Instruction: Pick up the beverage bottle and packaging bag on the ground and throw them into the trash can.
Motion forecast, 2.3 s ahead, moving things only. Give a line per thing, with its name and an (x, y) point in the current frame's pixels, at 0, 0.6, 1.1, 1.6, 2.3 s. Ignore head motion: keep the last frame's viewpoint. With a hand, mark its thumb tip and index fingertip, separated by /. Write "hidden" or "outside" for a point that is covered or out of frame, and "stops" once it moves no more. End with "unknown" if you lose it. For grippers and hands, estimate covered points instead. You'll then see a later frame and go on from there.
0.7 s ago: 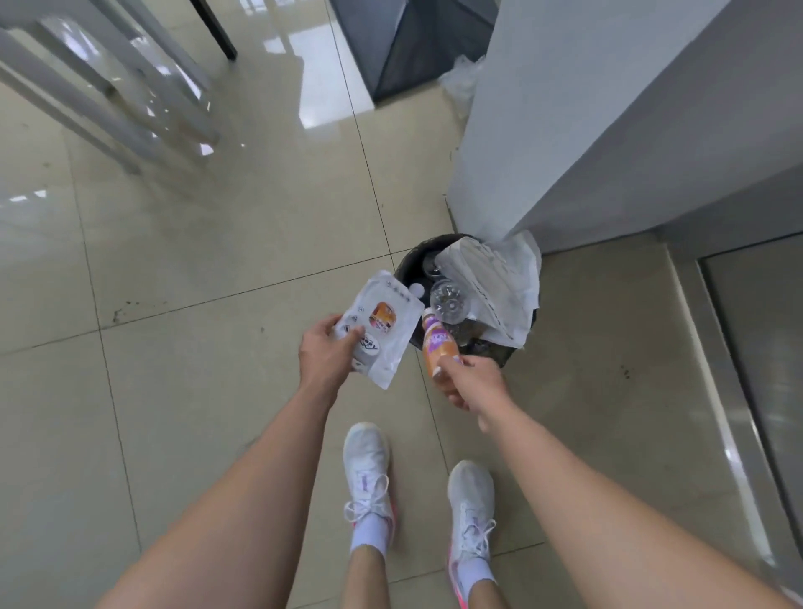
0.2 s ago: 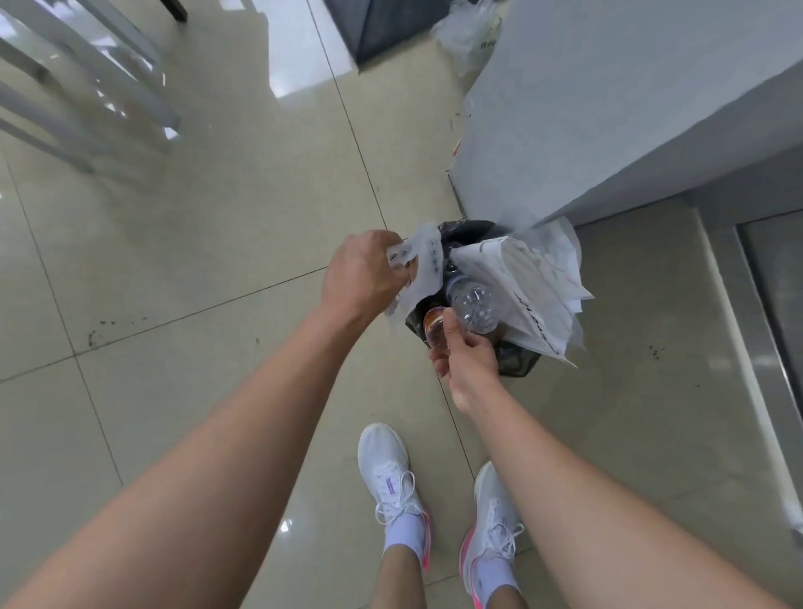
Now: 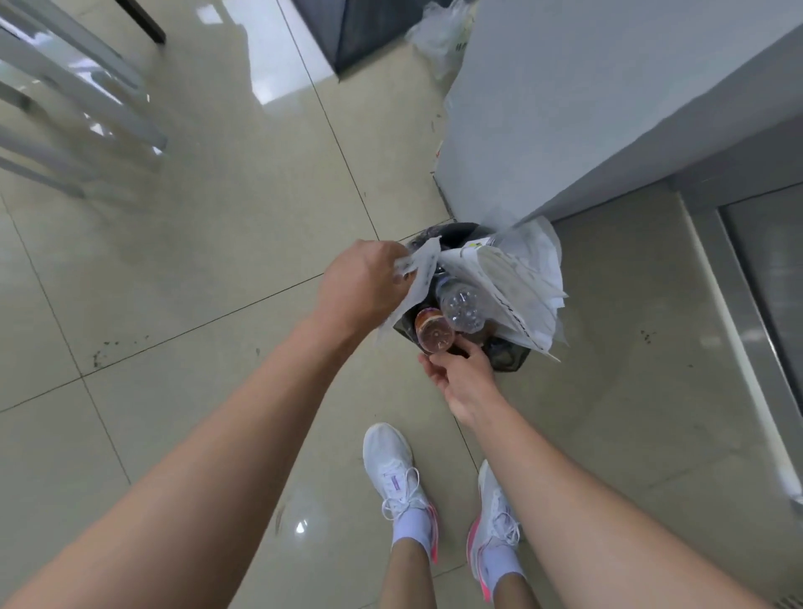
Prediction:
white packaging pouch with orange picture: (415, 276) (432, 271) (403, 292) (479, 237) hidden
left hand: (389, 274)/(388, 281) (420, 285)/(413, 257) (361, 294)/(375, 272) (455, 221)/(474, 230) (542, 263)/(557, 284)
right hand: (427, 359)/(440, 338) (438, 399)/(447, 380) (437, 418)/(438, 401) (434, 429)/(433, 414) (458, 442)/(454, 431)

